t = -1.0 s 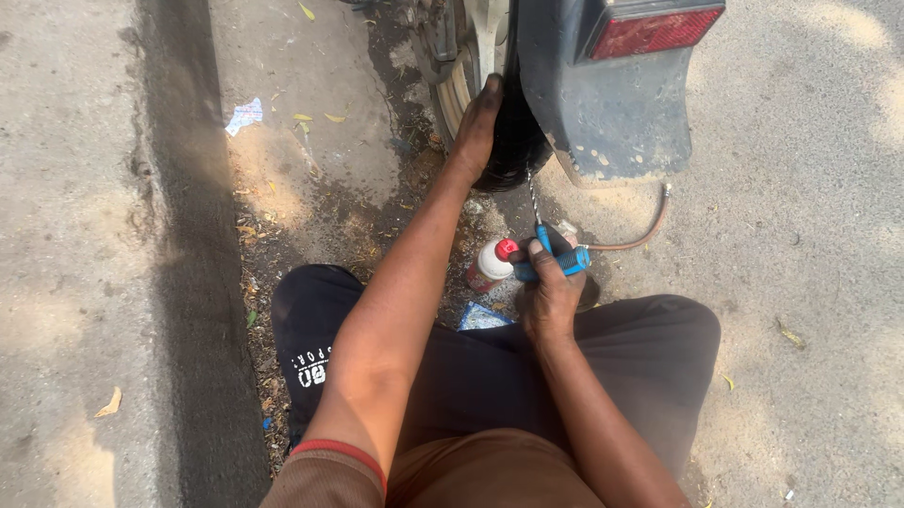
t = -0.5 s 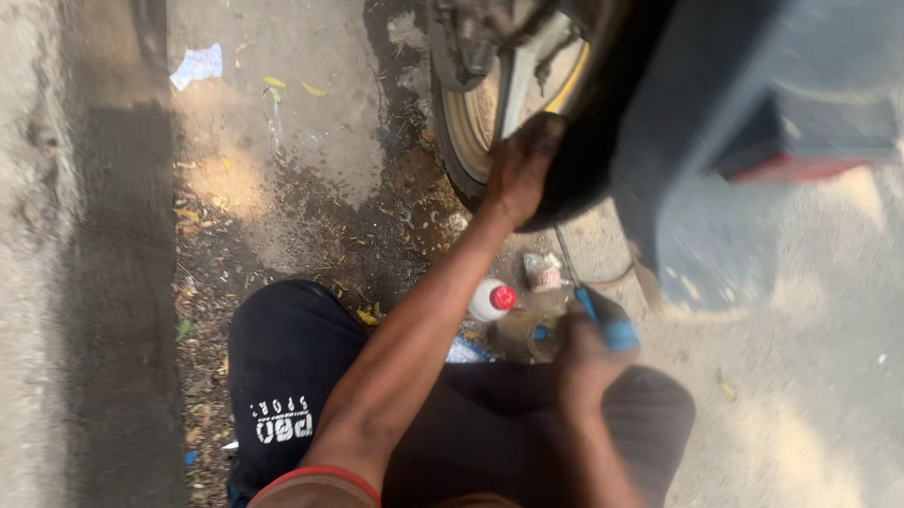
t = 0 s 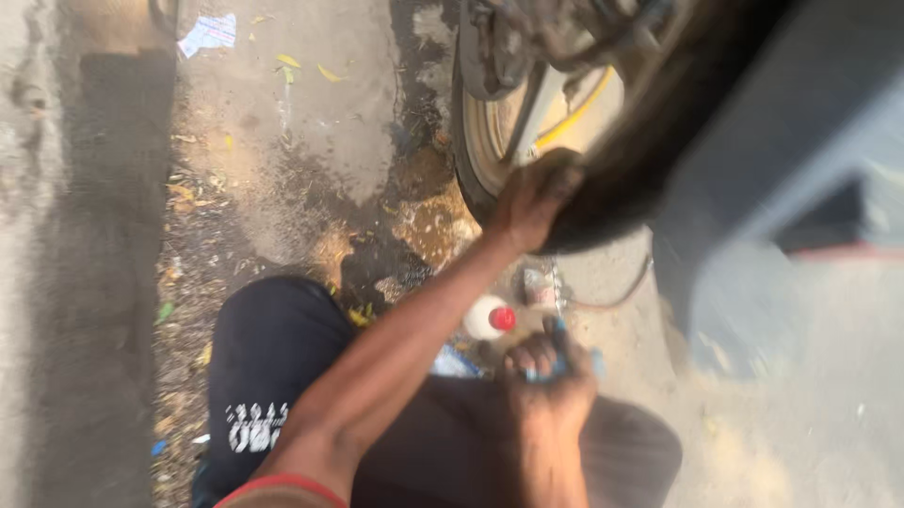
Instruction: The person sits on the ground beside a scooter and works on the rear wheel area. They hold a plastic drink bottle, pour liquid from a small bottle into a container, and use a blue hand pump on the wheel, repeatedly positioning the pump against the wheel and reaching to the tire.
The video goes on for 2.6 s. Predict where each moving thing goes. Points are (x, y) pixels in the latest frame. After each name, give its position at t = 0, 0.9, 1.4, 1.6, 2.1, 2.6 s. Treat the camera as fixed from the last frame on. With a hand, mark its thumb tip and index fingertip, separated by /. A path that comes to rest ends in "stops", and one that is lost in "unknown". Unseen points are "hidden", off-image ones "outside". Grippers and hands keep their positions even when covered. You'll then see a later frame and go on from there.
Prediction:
blue T-handle tire reamer: (559, 353) (562, 314) (592, 355) (589, 369) (559, 308) (554, 313)
left hand: (578, 165)/(576, 152) (574, 107)/(577, 120) (596, 146)/(592, 153) (589, 159)/(586, 164) (562, 93)/(569, 94) (557, 86)/(573, 90)
right hand: (568, 335)/(556, 327) (553, 316)/(572, 276) (574, 342)/(581, 327) (592, 365)/(590, 349) (587, 318)/(590, 290) (548, 303)/(569, 267)

